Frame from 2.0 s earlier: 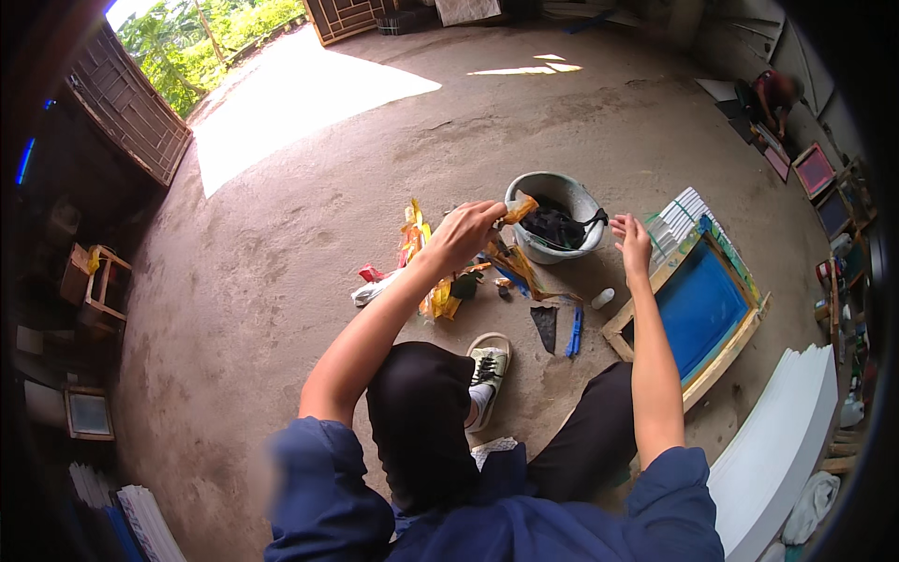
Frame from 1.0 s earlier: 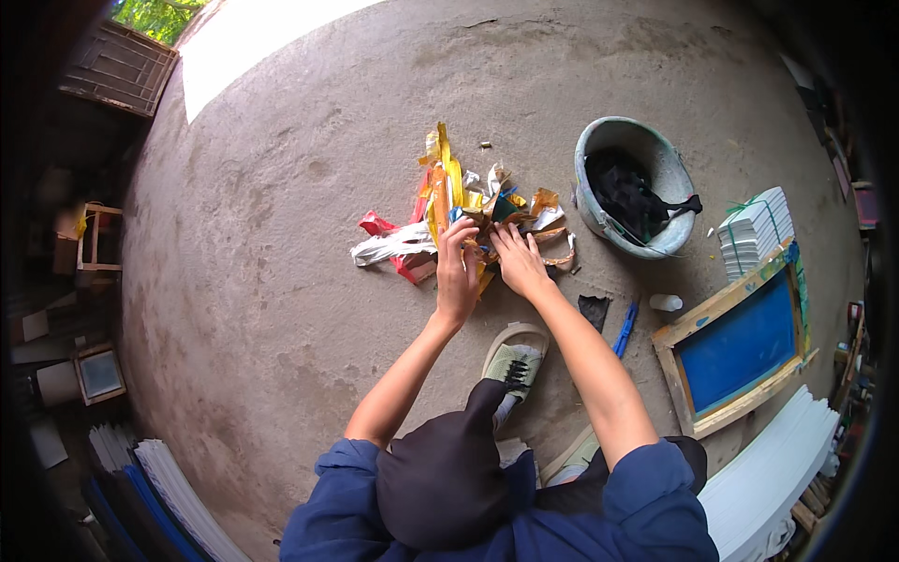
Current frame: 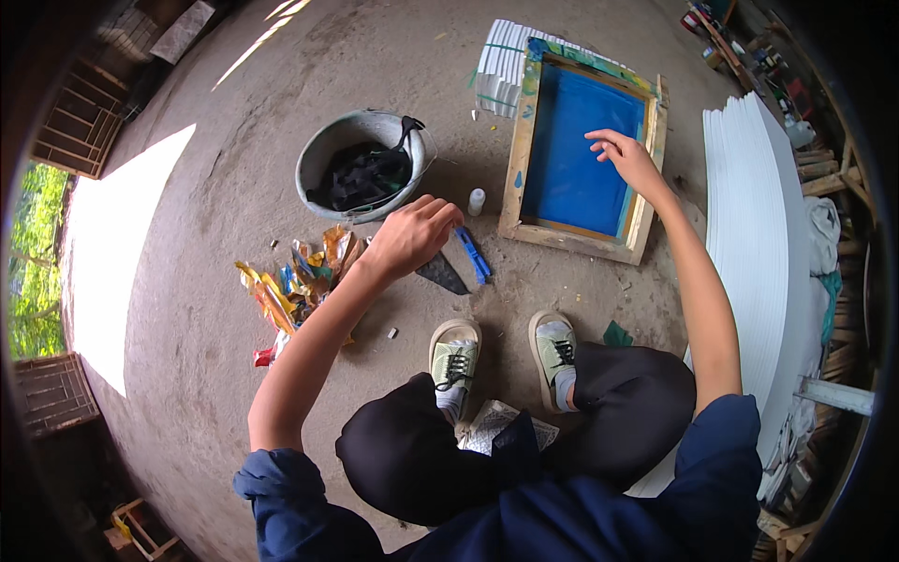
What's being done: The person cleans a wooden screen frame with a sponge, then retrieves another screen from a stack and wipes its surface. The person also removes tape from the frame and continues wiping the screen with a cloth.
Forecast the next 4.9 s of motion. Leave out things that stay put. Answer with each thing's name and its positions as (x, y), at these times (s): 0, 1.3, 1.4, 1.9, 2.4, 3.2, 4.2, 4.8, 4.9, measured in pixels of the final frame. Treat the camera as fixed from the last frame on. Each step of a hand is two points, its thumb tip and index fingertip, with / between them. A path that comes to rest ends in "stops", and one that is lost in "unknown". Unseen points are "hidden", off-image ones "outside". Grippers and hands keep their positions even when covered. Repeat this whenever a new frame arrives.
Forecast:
black cloth scrap: (444, 274) (444, 274) (442, 274) (437, 270) (376, 288) (287, 317) stops
small dark green scrap: (617, 334) (497, 248) (487, 250) (435, 253) (356, 315) stops
large green cloth: hidden hidden hidden hidden hidden (377, 204) (345, 143) (332, 173) (340, 178)
left hand: (450, 228)/(453, 222) (432, 294)/(427, 266) (440, 291)/(433, 260) (424, 276)/(416, 272) (301, 312)/(290, 307) (392, 237)/(371, 224) (322, 191)/(318, 185) (303, 162)/(300, 168) (309, 171)/(303, 180)
right hand: (603, 145)/(588, 136) (502, 247)/(499, 240) (498, 249)/(494, 244) (447, 244)/(442, 240) (357, 200)/(357, 195) (388, 129)/(395, 128) (359, 103)/(365, 101) (342, 119)/(342, 111) (362, 118)/(360, 106)

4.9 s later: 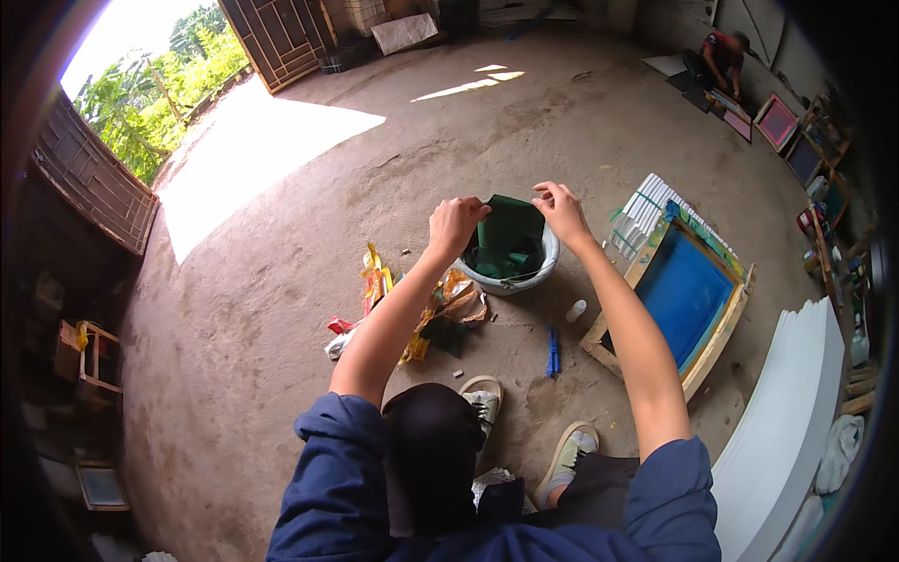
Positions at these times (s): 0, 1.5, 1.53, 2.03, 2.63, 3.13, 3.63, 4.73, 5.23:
large green cloth: (507, 229) (564, 265) (565, 269) (570, 311) (573, 294) (565, 299) (519, 262) (522, 277) (493, 234)
blue utility knife: (552, 353) (624, 275) (622, 277) (642, 268) (632, 270) (620, 270) (576, 267) (537, 290) (627, 291)
left hand: (485, 212)/(476, 215) (540, 226)/(568, 240) (542, 236)/(570, 251) (570, 281)/(569, 267) (568, 295)/(582, 284) (561, 293)/(578, 286) (514, 254)/(528, 233) (500, 262)/(529, 246) (499, 232)/(517, 209)
right hand: (537, 199)/(539, 190) (625, 228)/(621, 245) (628, 229)/(624, 248) (608, 266)/(631, 252) (601, 266)/(622, 255) (589, 271)/(608, 258) (579, 291)/(593, 272) (550, 304)/(555, 300) (608, 306)/(619, 302)

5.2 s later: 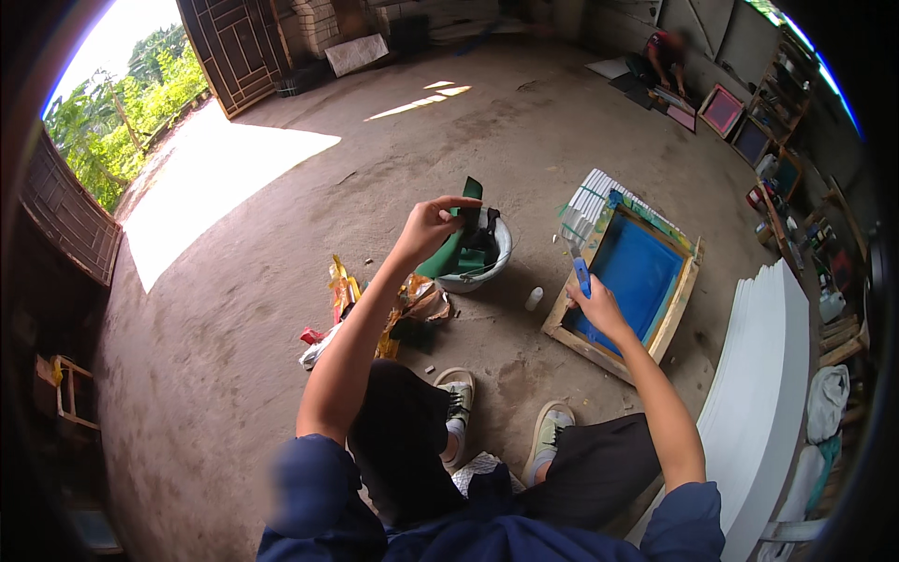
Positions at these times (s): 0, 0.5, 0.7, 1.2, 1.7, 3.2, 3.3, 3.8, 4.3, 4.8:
large green cloth: (455, 236) (505, 277) (455, 217) (441, 217) stops
small green wiping cloth: hidden (548, 268) (554, 276) (533, 301) (521, 324) (649, 359) (653, 343) (598, 316) stops
blue utility knife: (582, 273) (568, 254) (575, 263) (551, 291) (527, 357) stops
small white plastic bottle: (534, 298) (534, 298) (534, 298) (534, 298) (534, 298) (534, 298) (534, 298) (529, 296) (578, 301) (589, 319)
wooden frame with blue screen: (629, 281) (629, 281) (629, 281) (629, 281) (629, 281) (617, 304) stops
left hand: (461, 228)/(475, 207) (481, 222)/(486, 206) (454, 194)/(454, 181) (533, 290)/(518, 293) (522, 317)/(513, 318) (559, 323)/(551, 292) (554, 323)/(546, 296) (536, 303)/(528, 290) (585, 309)/(578, 304) (590, 329)/(580, 317)
right hand: (566, 288)/(576, 285) (553, 272)/(565, 262) (560, 282)/(572, 272) (540, 303)/(547, 298) (532, 319)/(527, 319) (648, 356)/(654, 359) (650, 342)/(652, 344) (599, 319)/(604, 319) (607, 311)/(610, 312) (607, 321)/(601, 315)

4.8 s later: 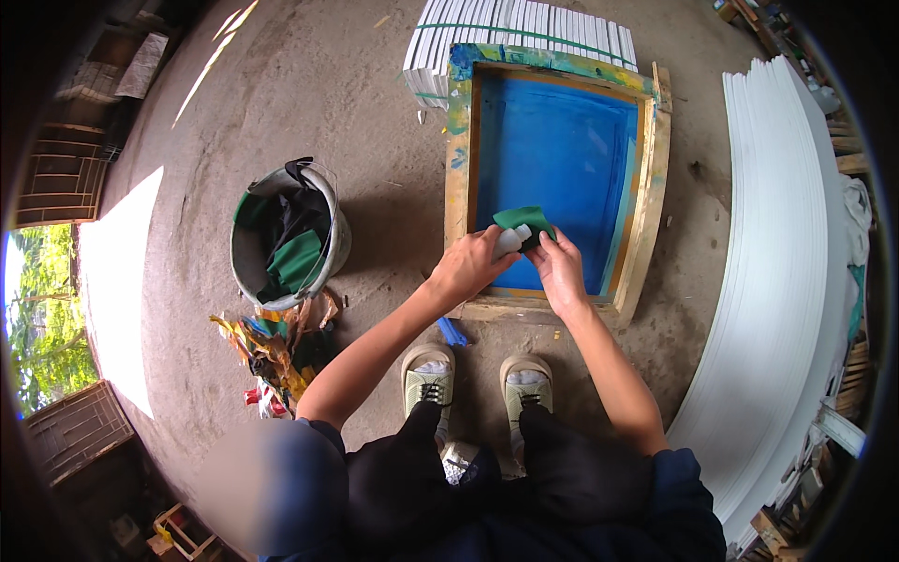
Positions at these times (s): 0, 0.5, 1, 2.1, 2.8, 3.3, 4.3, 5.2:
small green wiping cloth: (525, 223) (528, 220) (585, 153) (567, 136) (601, 112) (539, 136) (541, 168) (612, 129)
small white plastic bottle: (510, 240) (506, 232) (404, 211) (419, 229) (425, 232) (422, 237) (426, 235) (427, 232)
left hand: (517, 257)/(497, 238) (513, 246)/(496, 224) (419, 217)/(410, 201) (435, 237)/(403, 224) (442, 234)/(408, 229) stops
right hand: (542, 230)/(530, 221) (550, 225)/(540, 216) (555, 177)/(575, 148) (551, 170)/(558, 134) (559, 142)/(577, 112) (525, 171)/(544, 130) (529, 200)/(535, 169) (584, 148)/(608, 128)

